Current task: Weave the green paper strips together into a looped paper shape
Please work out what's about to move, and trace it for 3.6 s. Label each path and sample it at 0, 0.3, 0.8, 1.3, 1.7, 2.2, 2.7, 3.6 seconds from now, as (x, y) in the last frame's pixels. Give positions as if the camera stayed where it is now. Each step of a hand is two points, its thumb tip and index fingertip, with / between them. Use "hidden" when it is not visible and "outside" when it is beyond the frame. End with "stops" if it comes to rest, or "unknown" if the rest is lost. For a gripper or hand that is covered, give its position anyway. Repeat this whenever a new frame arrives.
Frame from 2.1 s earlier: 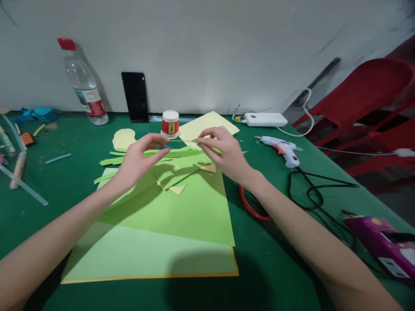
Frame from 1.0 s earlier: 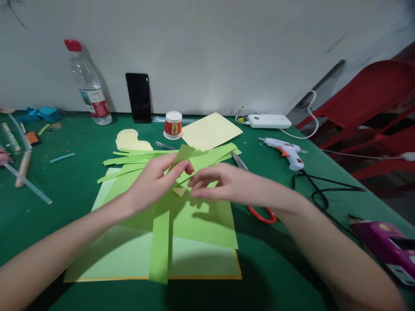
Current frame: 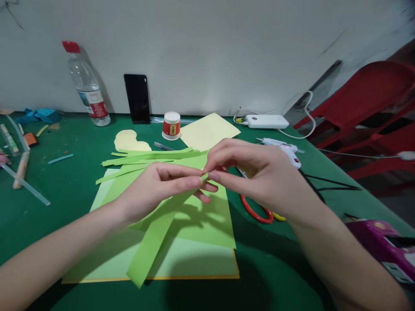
long green paper strip: (163, 221) (169, 226) (196, 226) (196, 226) (180, 229) (177, 246) (176, 248) (144, 235)
left hand: (204, 181)/(217, 181) (202, 185)/(201, 174) (205, 190)/(210, 189) (205, 195)/(212, 190) (201, 194)/(208, 194) (204, 195)/(208, 199) (201, 195)/(204, 199) (195, 198)/(188, 208)
right hand: (206, 174)/(207, 179) (206, 180)/(205, 178) (205, 191)/(211, 193) (211, 185)/(215, 193) (212, 190)/(216, 196) (208, 193)/(213, 201) (207, 192)/(210, 201) (190, 193)/(199, 202)

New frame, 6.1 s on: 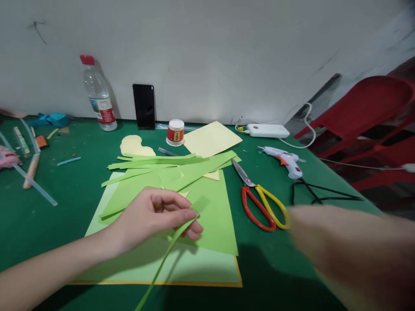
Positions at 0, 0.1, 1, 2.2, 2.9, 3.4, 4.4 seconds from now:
long green paper strip: (166, 256) (171, 256) (174, 270) (175, 239) (174, 252) (166, 259) (158, 254)
left hand: (199, 214)/(198, 225) (203, 216)/(204, 227) (211, 235)/(213, 249) (206, 230)/(204, 236) (213, 246)/(205, 261) (212, 249)/(203, 268) (204, 233)/(198, 254)

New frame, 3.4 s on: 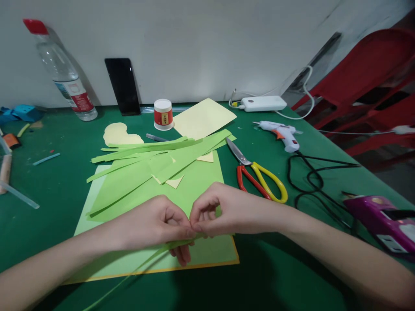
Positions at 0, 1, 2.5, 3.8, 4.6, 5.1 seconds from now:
long green paper strip: (152, 257) (143, 253) (137, 250) (152, 191) (130, 211) (128, 213)
left hand: (202, 240)/(193, 261) (194, 223)/(189, 246) (192, 218)/(186, 237) (192, 209)/(187, 203) (190, 226)/(156, 237) (183, 222)/(161, 240)
right hand: (200, 235)/(196, 241) (194, 220)/(192, 226) (207, 206)/(224, 219) (195, 209)/(202, 233) (192, 238)/(199, 264) (212, 236)/(221, 256)

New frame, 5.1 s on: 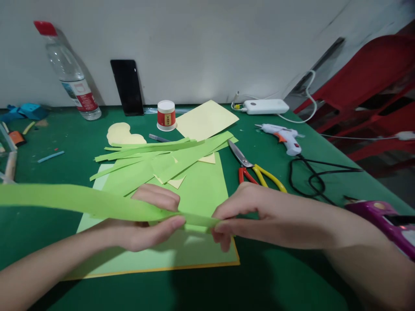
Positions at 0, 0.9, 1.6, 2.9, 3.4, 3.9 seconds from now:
long green paper strip: (133, 210) (146, 211) (179, 217) (210, 218) (212, 204) (203, 204)
left hand: (186, 220)/(165, 237) (191, 217)/(170, 237) (187, 219)/(163, 238) (178, 206)/(156, 227) (165, 178)/(174, 175) (187, 210)/(196, 205)
right hand: (215, 235)/(223, 255) (215, 234)/(223, 253) (212, 234)/(222, 259) (217, 223)/(232, 246) (225, 209)/(249, 226) (199, 204)/(210, 218)

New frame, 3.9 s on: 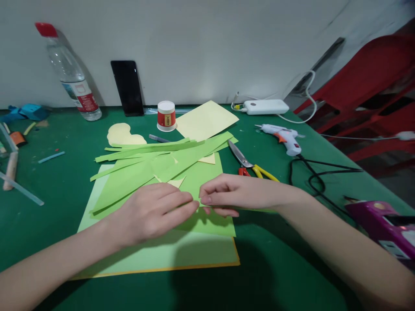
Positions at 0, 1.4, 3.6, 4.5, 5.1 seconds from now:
long green paper strip: (202, 205) (265, 201) (230, 216) (246, 238) (219, 194)
left hand: (187, 210)/(195, 206) (156, 163)/(156, 166) (183, 195)/(182, 198) (183, 201)/(186, 206) (178, 208)/(178, 214)
right hand: (198, 205)/(210, 218) (218, 187)/(216, 200) (206, 200)/(201, 209) (196, 197)/(189, 204) (206, 189)/(201, 199)

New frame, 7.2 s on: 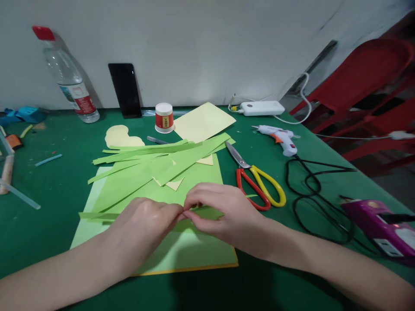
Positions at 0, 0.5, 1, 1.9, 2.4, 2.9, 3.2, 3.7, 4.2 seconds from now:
long green paper strip: (178, 214) (162, 194) (175, 174) (190, 201) (182, 220) (216, 183) (181, 167) (138, 198) (149, 202)
left hand: (175, 216)/(172, 227) (163, 195)/(158, 206) (176, 179)/(169, 200) (190, 201)/(186, 220) (193, 219)/(162, 220) (170, 258)/(152, 271) outside (180, 202)/(189, 192) (181, 203)/(186, 192)
right hand: (186, 210)/(183, 215) (216, 179)/(217, 186) (206, 174)/(199, 164) (188, 199)/(193, 201) (212, 157)/(222, 161) (261, 115)/(269, 125) (241, 123)/(242, 132) (188, 199)/(185, 204) (190, 201)/(200, 205)

